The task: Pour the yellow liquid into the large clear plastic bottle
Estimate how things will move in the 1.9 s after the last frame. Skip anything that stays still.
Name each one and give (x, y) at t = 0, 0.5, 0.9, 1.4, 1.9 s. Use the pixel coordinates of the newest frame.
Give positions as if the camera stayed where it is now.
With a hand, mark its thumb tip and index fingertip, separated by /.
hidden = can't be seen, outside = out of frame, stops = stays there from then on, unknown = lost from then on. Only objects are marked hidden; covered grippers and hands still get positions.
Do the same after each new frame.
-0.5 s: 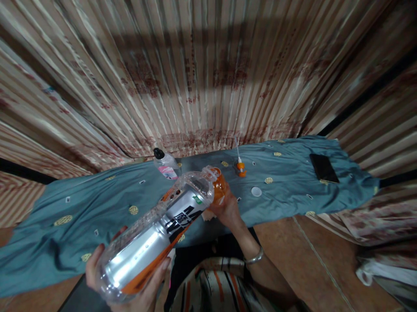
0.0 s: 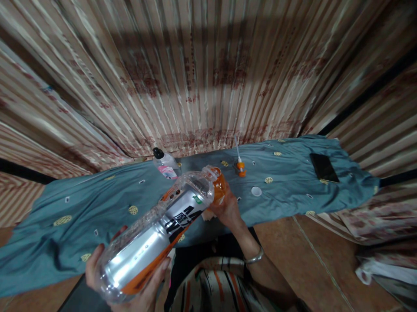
left hand: (198, 229)/(121, 206) (193, 234)/(120, 216) (166, 250)/(105, 238) (176, 245)/(109, 239) (157, 263)/(100, 241)

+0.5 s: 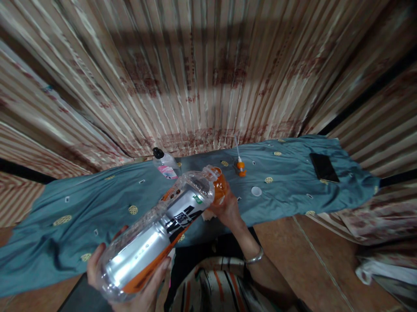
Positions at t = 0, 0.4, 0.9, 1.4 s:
left hand: (193, 234)/(120, 216) (165, 250)/(104, 237) (176, 245)/(109, 239) (157, 263)/(99, 241)

